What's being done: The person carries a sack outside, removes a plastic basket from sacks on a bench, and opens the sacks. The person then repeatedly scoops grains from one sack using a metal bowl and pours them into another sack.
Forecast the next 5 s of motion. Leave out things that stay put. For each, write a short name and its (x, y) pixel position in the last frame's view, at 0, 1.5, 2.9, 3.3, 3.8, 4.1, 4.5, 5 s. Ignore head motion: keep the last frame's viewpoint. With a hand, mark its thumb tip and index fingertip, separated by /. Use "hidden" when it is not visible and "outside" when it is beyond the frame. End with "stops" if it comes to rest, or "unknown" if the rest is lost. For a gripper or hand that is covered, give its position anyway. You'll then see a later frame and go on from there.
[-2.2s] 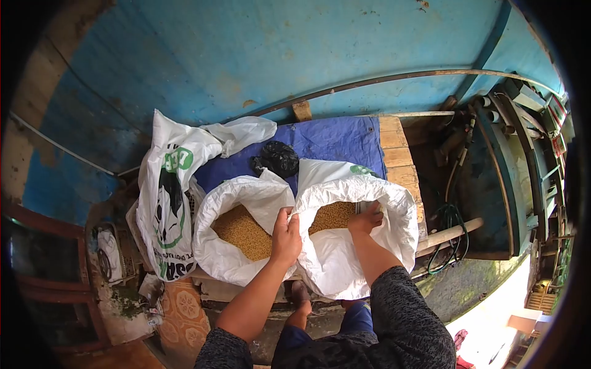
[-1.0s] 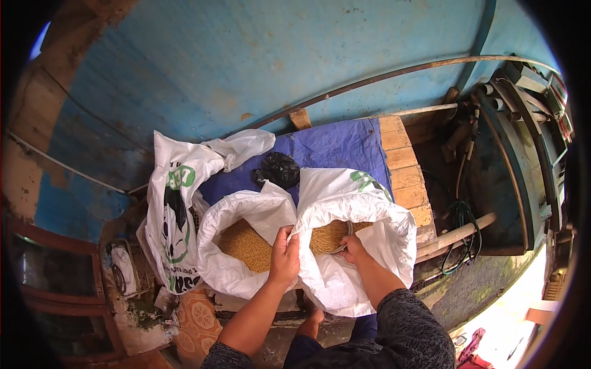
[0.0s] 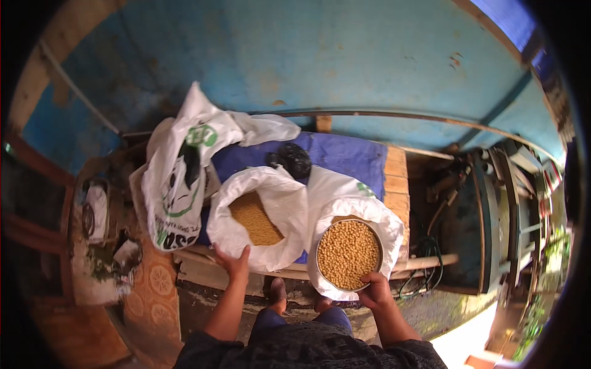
round metal bowl: (349, 254) (387, 253) (409, 146) (426, 185) (389, 220) (354, 218) (379, 221) (355, 227)
white grain sack with green logo: (353, 231) (353, 231) (363, 210) (373, 213) (379, 219) (376, 224) (374, 225) (365, 223)
left hand: (247, 249)/(214, 244) (291, 267)/(263, 242) (336, 246)/(331, 235) (343, 239)/(319, 221) (334, 204)/(333, 199) (336, 205)/(335, 199) (334, 211)/(334, 203) (334, 208)/(334, 198)
right hand: (361, 277)/(354, 258) (392, 274)/(392, 261) (422, 171)/(422, 170) (438, 206)/(438, 193) (399, 243)/(418, 216) (364, 223)/(377, 218) (376, 228)/(393, 218) (346, 227)/(371, 226)

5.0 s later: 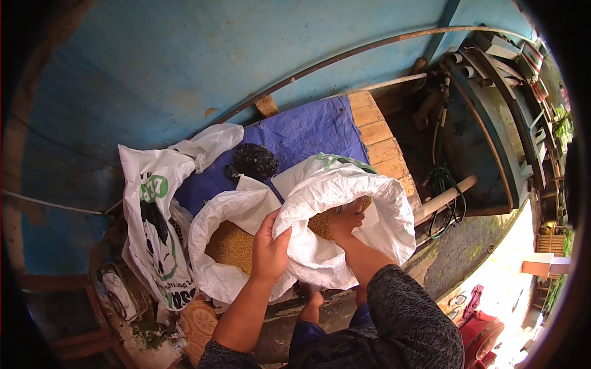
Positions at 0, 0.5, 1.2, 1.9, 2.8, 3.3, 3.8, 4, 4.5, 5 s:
round metal bowl: (345, 207) (336, 215) (323, 226) (344, 252) (218, 246) (243, 247) (377, 253) (377, 245) (264, 148) (345, 166)
white grain sack with green logo: (342, 221) (343, 221) (340, 227) (329, 228) (329, 228) (329, 228) (329, 228) (334, 224) (278, 246) (274, 241)
left hand: (290, 227)/(288, 210) (298, 235)/(295, 214) (282, 234)/(278, 217) (261, 239)/(240, 225) (229, 294)/(209, 286) (235, 291)/(216, 286) (307, 284)/(270, 266) (310, 260)/(288, 250) (273, 268)/(274, 260) (271, 264)/(249, 255)
right hand: (336, 210)/(364, 198) (319, 209)/(336, 200) (332, 226)/(326, 219) (364, 276)/(353, 253) (245, 258)/(212, 248) (269, 272)/(270, 231) (398, 262)/(396, 238) (399, 254)/(393, 240) (303, 166)/(292, 162) (383, 196)/(364, 176)

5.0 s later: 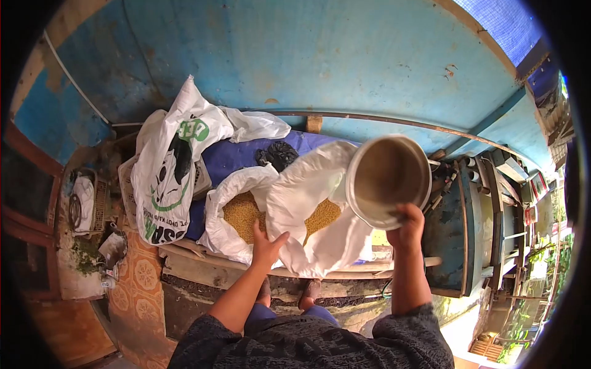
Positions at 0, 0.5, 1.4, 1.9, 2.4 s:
round metal bowl: (388, 181) (381, 216) (349, 232) hidden hidden
white grain sack with green logo: (316, 210) (351, 223) (355, 214) (355, 206) (360, 211)
left hand: (287, 233)/(264, 222) (301, 217)/(298, 209) (303, 218)/(302, 207) (307, 218)/(307, 203) (308, 221)/(308, 207)
right hand: (401, 205)/(394, 191) (383, 238)/(413, 214) (342, 236)/(365, 228) (319, 228)/(340, 235) (299, 228)/(305, 221)

